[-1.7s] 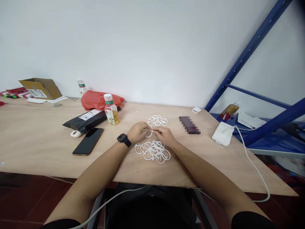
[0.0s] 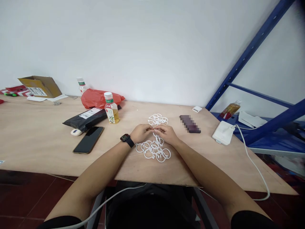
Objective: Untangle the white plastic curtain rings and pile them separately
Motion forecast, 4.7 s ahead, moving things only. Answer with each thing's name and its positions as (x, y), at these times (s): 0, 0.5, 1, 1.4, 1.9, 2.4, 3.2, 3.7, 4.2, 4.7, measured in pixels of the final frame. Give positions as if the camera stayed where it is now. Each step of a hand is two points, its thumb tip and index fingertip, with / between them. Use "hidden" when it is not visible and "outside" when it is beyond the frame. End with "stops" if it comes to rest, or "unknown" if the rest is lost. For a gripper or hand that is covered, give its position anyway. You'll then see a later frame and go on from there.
right hand: (155, 130)/(153, 129) (155, 131)/(153, 130) (154, 134)/(153, 133) (159, 136)/(152, 133) (153, 136)/(153, 129) (154, 131)/(152, 130) (155, 130)/(153, 130) (155, 129)/(154, 130) (156, 129)/(153, 127) (160, 131)/(155, 130)

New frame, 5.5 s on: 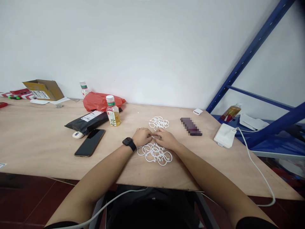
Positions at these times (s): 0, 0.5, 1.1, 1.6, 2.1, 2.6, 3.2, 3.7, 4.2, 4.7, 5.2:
white plastic curtain ring: (153, 137) (156, 133) (156, 129) hidden hidden hidden hidden hidden hidden hidden hidden
white plastic curtain ring: hidden hidden hidden (152, 144) (154, 136) (155, 132) (155, 136) (162, 130) hidden hidden hidden
white plastic curtain ring: hidden hidden hidden hidden hidden hidden hidden hidden (150, 141) (153, 136) (154, 135)
left hand: (152, 137)/(152, 137) (156, 132)/(156, 132) (154, 130)/(155, 129) (153, 142)/(155, 141) (154, 137)/(151, 138) (156, 136)/(155, 137) (157, 134)/(156, 135) (144, 142)/(149, 141) (149, 138)/(148, 139) (153, 133)/(154, 132) (155, 133)/(154, 134)
right hand: (155, 139)/(151, 135) (157, 131)/(155, 132) (159, 129)/(156, 128) (161, 132)/(156, 131) (159, 138)/(155, 136) (157, 134)/(155, 132) (157, 134)/(154, 135) (161, 129)/(159, 126) (152, 141)/(152, 139) (155, 132)/(154, 133) (156, 133)/(155, 133)

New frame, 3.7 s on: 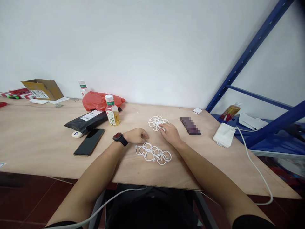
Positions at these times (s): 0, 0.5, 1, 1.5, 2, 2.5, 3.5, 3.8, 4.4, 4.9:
white plastic curtain ring: hidden (150, 140) (152, 135) (153, 134) (154, 134) (155, 131) hidden hidden hidden hidden
left hand: (143, 141)/(148, 140) (148, 137)/(147, 138) (153, 132)/(154, 131) (154, 132)/(154, 133) (155, 132)/(155, 132) (154, 130)/(154, 132) (149, 130)/(149, 131) (148, 129)/(148, 131) (154, 132)/(154, 133) (155, 131)/(153, 132)
right hand: (161, 128)/(158, 125) (152, 140)/(152, 138) (154, 131)/(153, 132) (156, 132)/(154, 132) (157, 132)/(155, 132) (156, 131)/(153, 129) (155, 135)/(152, 131) (155, 134)/(153, 133) (156, 133)/(153, 133) (156, 133)/(152, 129)

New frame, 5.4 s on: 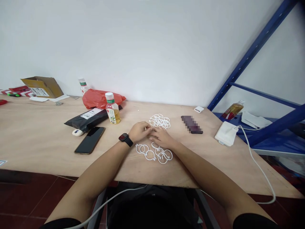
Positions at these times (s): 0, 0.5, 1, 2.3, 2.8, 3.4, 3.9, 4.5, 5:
white plastic curtain ring: hidden hidden hidden (159, 146) (159, 146) (159, 146) (159, 141) (160, 136) (158, 133)
white plastic curtain ring: hidden hidden hidden (152, 146) (152, 146) (152, 146) (154, 144) (153, 138) (151, 142)
left hand: (151, 128)/(151, 130) (156, 140)/(155, 141) (155, 131)/(155, 130) (150, 127)/(149, 129) (154, 129)/(157, 124) (155, 128)/(156, 128) (152, 141)/(154, 141) (151, 136)/(155, 136) (156, 132)/(158, 130)
right hand: (151, 138)/(147, 134) (159, 129)/(156, 130) (156, 130)/(154, 129) (157, 133)/(153, 127) (158, 130)/(156, 130) (160, 127)/(158, 127) (160, 130)/(157, 129) (161, 132)/(157, 131) (159, 130)/(154, 129)

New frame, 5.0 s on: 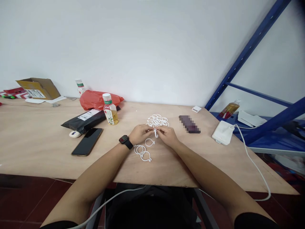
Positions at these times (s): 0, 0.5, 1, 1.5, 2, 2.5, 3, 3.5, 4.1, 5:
white plastic curtain ring: (149, 142) (149, 142) (149, 142) (149, 142) (150, 132) (153, 131) (153, 134) hidden hidden hidden
white plastic curtain ring: (141, 150) (141, 150) (141, 150) (141, 150) (141, 150) (141, 150) (141, 150) (141, 150) (154, 139) (152, 132)
left hand: (154, 132)/(156, 131) (154, 129)/(154, 130) (154, 127)/(154, 128) (150, 138)/(153, 136) (151, 128)/(151, 129) (155, 131)/(155, 130) (154, 131)/(154, 132) (143, 127)/(144, 129) (149, 129)/(150, 130) (153, 129)/(152, 129)
right hand: (157, 130)/(152, 129) (156, 130)/(153, 130) (156, 129)/(155, 125) (162, 125)/(160, 121) (155, 132)/(152, 129) (156, 130)/(153, 128) (154, 131)/(153, 131) (143, 139)/(142, 137) (151, 134)/(152, 137) (154, 129)/(153, 127)

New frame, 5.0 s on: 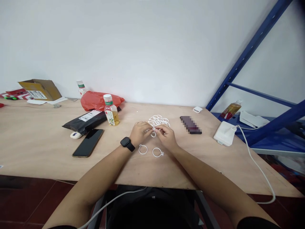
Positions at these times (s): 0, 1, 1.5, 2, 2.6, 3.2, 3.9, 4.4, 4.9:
white plastic curtain ring: (143, 149) (143, 149) (148, 143) (153, 132) (163, 127) hidden hidden hidden hidden
white plastic curtain ring: (157, 153) (157, 153) (157, 153) (157, 153) (159, 151) (152, 132) (151, 133) (150, 134) hidden
left hand: (154, 130)/(153, 130) (146, 126)/(147, 127) (149, 129)/(149, 129) (152, 132)/(153, 132) (162, 156)/(163, 148) (154, 132)/(153, 132) (156, 130)/(153, 135) (154, 130)/(152, 134) (151, 125)/(149, 120)
right hand: (155, 130)/(154, 128) (154, 132)/(151, 130) (149, 143)/(146, 142) (154, 131)/(153, 130) (162, 126)/(159, 123) (157, 130)/(153, 128) (156, 130)/(154, 132) (155, 130)/(153, 132) (161, 125)/(161, 119)

